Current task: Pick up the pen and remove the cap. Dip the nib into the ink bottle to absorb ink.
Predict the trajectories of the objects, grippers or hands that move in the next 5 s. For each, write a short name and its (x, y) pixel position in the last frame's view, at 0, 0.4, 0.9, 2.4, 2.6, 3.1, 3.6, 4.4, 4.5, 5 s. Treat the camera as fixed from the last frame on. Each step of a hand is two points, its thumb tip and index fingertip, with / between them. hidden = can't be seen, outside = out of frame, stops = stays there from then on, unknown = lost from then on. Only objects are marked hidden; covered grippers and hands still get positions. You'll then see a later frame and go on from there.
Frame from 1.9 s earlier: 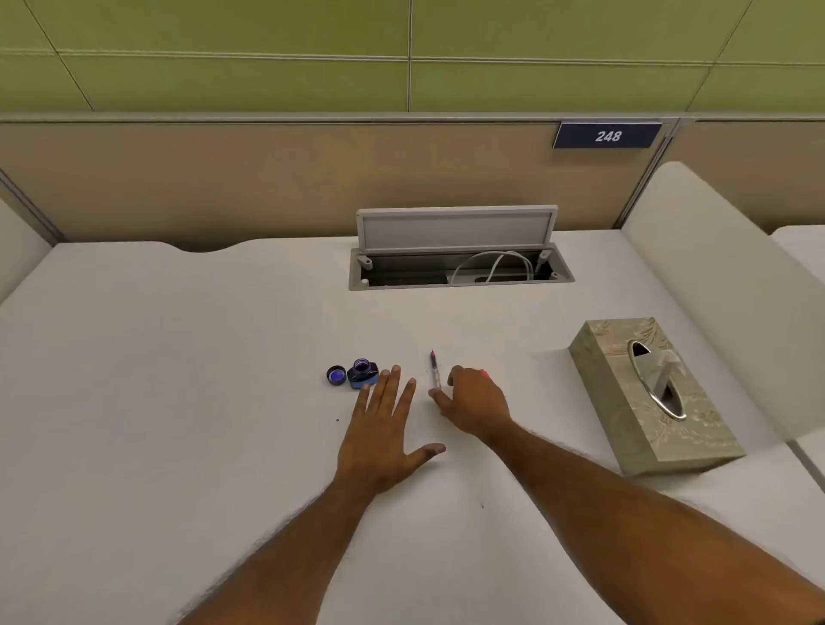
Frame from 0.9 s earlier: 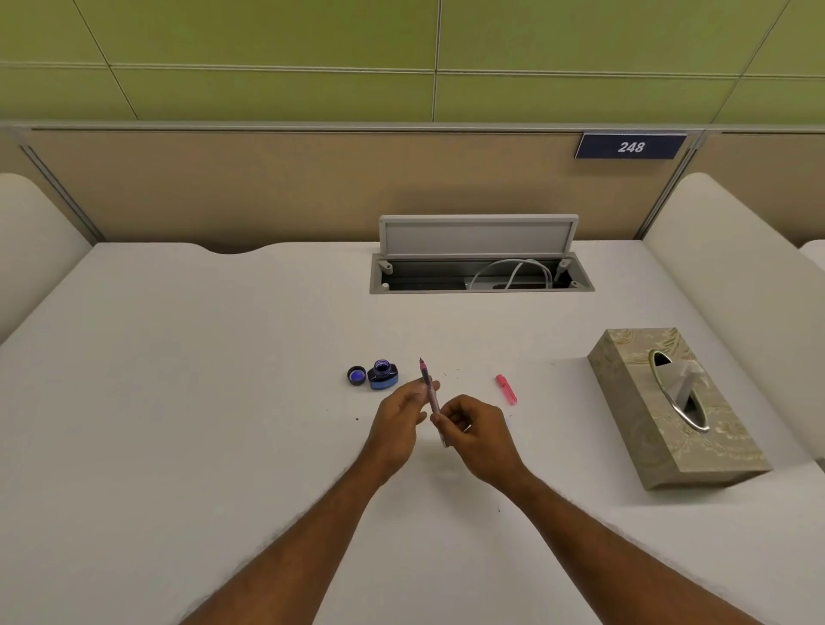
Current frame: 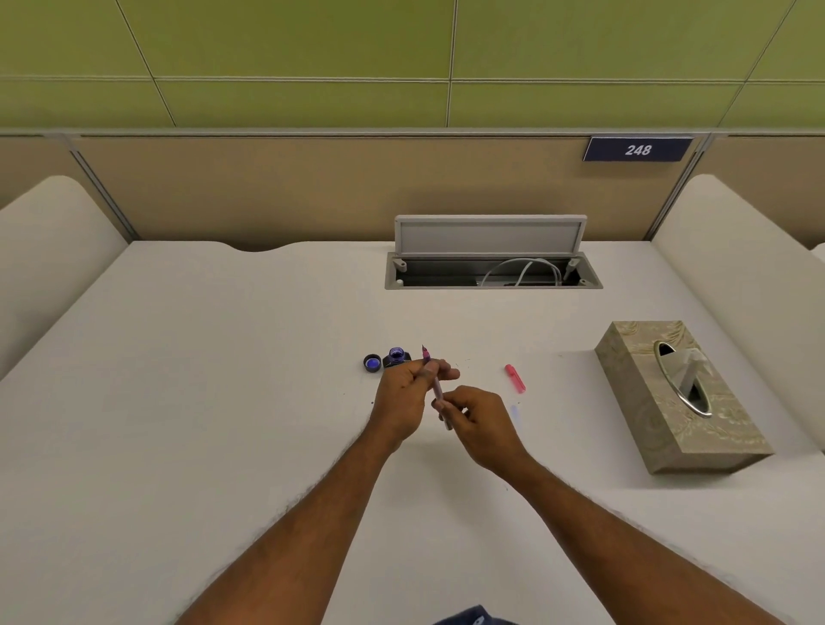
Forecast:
fountain pen with pink nib and red-tipped converter: (431, 369) (433, 365) (435, 362) (444, 356) (445, 353) (434, 352) (429, 360) (430, 377) stops
translucent silvery pen barrel: (442, 403) (441, 394) (448, 388) (453, 378) (455, 376) (453, 383) (480, 401) (480, 374) stops
left hand: (432, 360)/(449, 367) (435, 357)/(451, 363) (449, 359)/(448, 365) (446, 358)/(455, 360) (450, 355)/(451, 357) (434, 339)/(436, 349) (424, 342)/(423, 349) (430, 360)/(428, 363) stops
right hand: (436, 401)/(435, 410) (437, 393)/(432, 404) (437, 392)/(446, 391) (453, 374)/(442, 384) (448, 373)/(446, 375) (453, 383)/(450, 385) (478, 404)/(477, 398) (481, 371)/(484, 379) (480, 370)/(486, 379) (477, 372)/(488, 367)

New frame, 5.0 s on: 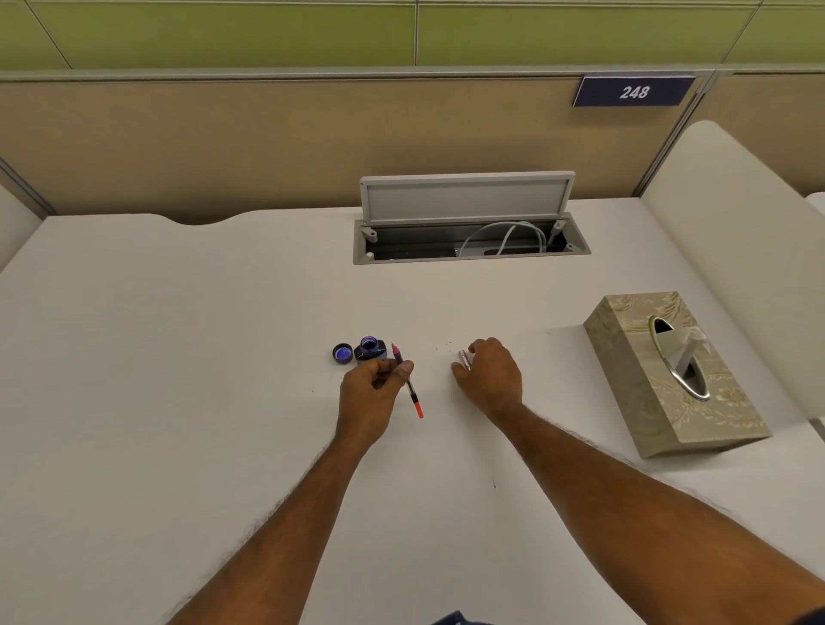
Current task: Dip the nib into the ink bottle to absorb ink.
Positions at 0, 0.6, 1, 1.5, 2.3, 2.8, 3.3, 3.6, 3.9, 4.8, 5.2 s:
fountain pen with pink nib and red-tipped converter: (407, 380) (398, 375) (398, 346) (394, 342) (374, 326) (369, 327) stops
left hand: (404, 360)/(401, 363) (388, 354)/(395, 363) (407, 366)/(410, 368) (335, 316)/(337, 308) (373, 336)/(369, 332) (367, 336)/(365, 333) (368, 336)/(365, 334) (369, 335)/(364, 333) (369, 334)/(365, 334) (369, 337)/(367, 336) (368, 342)/(366, 338)
right hand: (459, 358)/(471, 352) (414, 409)/(421, 393) (431, 366)/(427, 363) (421, 341)/(418, 343) (378, 309)/(372, 304) (372, 309)/(366, 307) (362, 309)/(372, 306) (353, 306)/(373, 308) (366, 307)/(367, 306) (366, 312)/(366, 310) (359, 311)/(366, 309)

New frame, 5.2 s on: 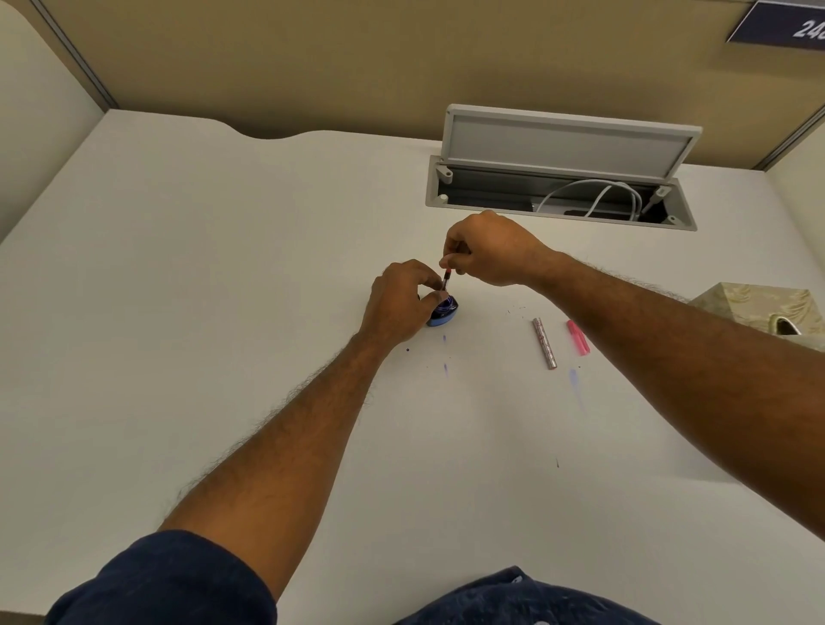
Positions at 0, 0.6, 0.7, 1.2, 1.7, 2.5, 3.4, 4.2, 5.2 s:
right hand: (441, 259)/(447, 257) (447, 261)/(445, 258) (449, 259)/(446, 258) (435, 260)/(449, 256) (448, 258)/(444, 255) (448, 260)/(452, 256) (444, 260)/(456, 258) (450, 260)/(449, 258) (450, 280)/(452, 278)

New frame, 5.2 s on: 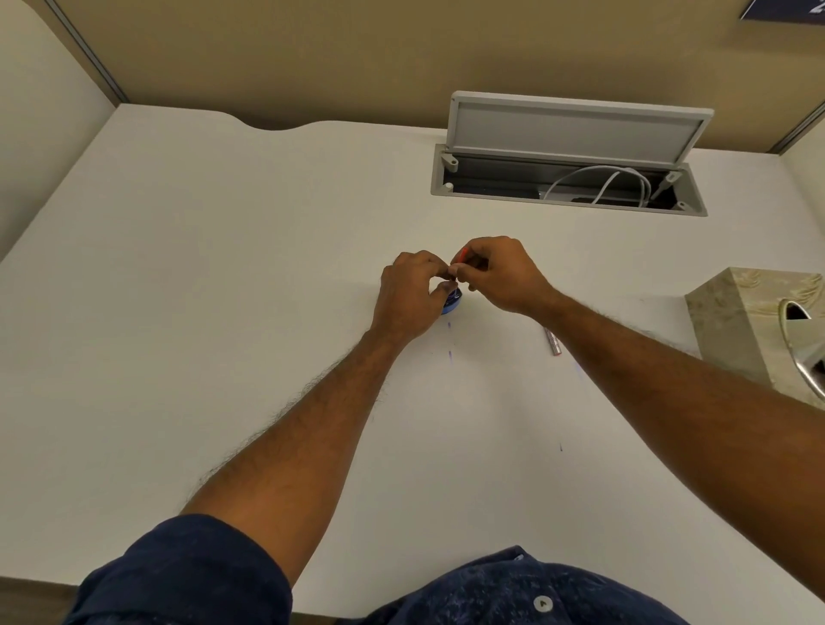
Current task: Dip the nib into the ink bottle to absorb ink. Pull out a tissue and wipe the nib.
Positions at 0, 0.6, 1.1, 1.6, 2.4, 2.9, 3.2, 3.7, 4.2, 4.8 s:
fountain pen with pink nib and red-tipped converter: (455, 274) (471, 279) (483, 290) (493, 286) (572, 319) (631, 350) (639, 346) (648, 352) (637, 341) (634, 344)
white tissue: (809, 340) (809, 340) (809, 340) (809, 340) (809, 340) (809, 340) (809, 340) (810, 325) outside (660, 315)
left hand: (454, 282)/(447, 272) (475, 306)/(433, 246) (474, 318)/(426, 254) (483, 316)/(427, 276) (574, 314)/(572, 312) (633, 338)/(621, 328) (644, 335)/(627, 325) (654, 340)/(639, 330) (643, 330)/(632, 321) (641, 331)/(632, 317)
right hand: (454, 266)/(456, 265) (482, 273)/(478, 267) (498, 292)/(493, 285) (514, 302)/(508, 295) (588, 347)/(579, 338) (659, 375)/(653, 363) (798, 372)/outside (799, 323)/outside outside (693, 302)/(697, 287)

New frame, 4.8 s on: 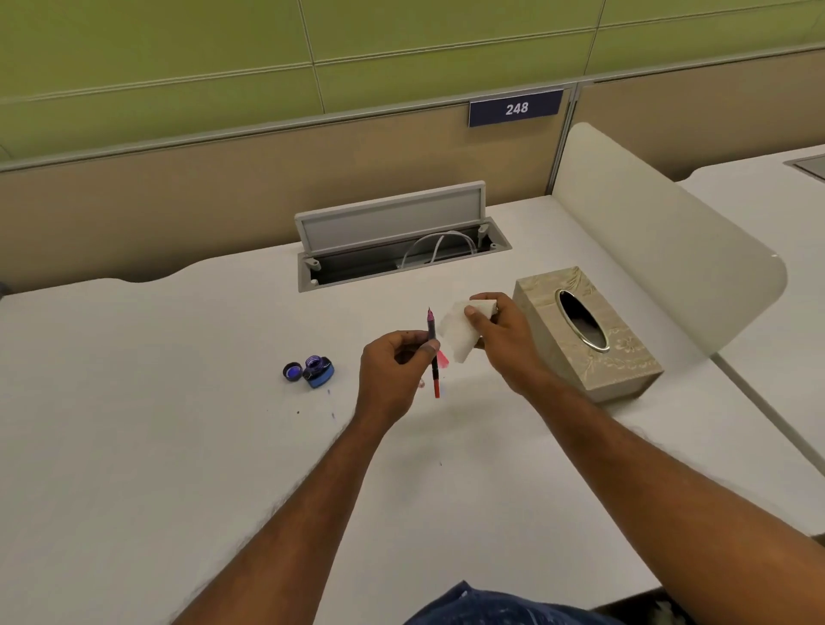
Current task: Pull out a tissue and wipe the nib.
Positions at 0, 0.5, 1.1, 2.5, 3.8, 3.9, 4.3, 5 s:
fountain pen with pink nib and red-tipped converter: (433, 353) (411, 368) (401, 371) (395, 371) (390, 367) (392, 365) (387, 365) (381, 348)
white tissue: (462, 327) (403, 335) (394, 328) (412, 327) (410, 337) (409, 340) (410, 348) (401, 342)
left hand: (430, 342)/(427, 334) (408, 354)/(404, 344) (401, 356)/(396, 348) (392, 357)/(386, 347) (388, 355)/(383, 345) (391, 354)/(382, 345) (391, 352)/(382, 342) (388, 349)/(374, 341)
right hand: (467, 310)/(470, 300) (427, 316)/(415, 313) (429, 330)/(404, 319) (418, 316)/(418, 301) (411, 324)/(412, 312) (409, 328)/(406, 317) (410, 331)/(404, 323) (404, 330)/(399, 325)

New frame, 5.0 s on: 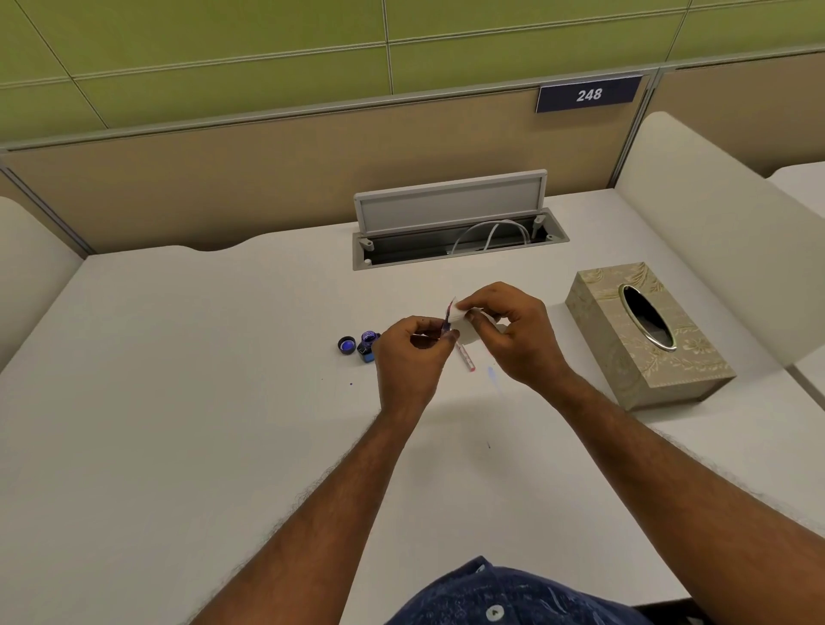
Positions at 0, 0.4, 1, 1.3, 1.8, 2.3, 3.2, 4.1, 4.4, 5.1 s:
fountain pen with pink nib and red-tipped converter: (445, 326) (445, 326) (440, 326) (441, 325) (442, 323) (447, 326) (441, 351) (454, 367) (453, 370) (450, 378)
white tissue: (464, 322) (470, 321) (460, 317) (455, 314) (464, 310) (464, 318) (487, 335) (475, 333) (476, 331) (487, 366)
left hand: (452, 328)/(438, 319) (454, 330)/(436, 322) (451, 329)/(432, 322) (453, 329)/(433, 322) (450, 329)/(432, 321) (448, 331)/(441, 323) (438, 337)/(448, 341) (456, 349)/(451, 344) (449, 352)/(461, 356) (449, 361)/(460, 364)
right hand: (470, 310)/(464, 305) (470, 311)/(468, 304) (460, 309)/(458, 302) (461, 314)/(457, 308) (471, 302)/(468, 295) (467, 304)/(462, 300) (488, 329)/(478, 322) (467, 332)/(463, 323) (473, 328)/(470, 321) (490, 366)/(486, 356)

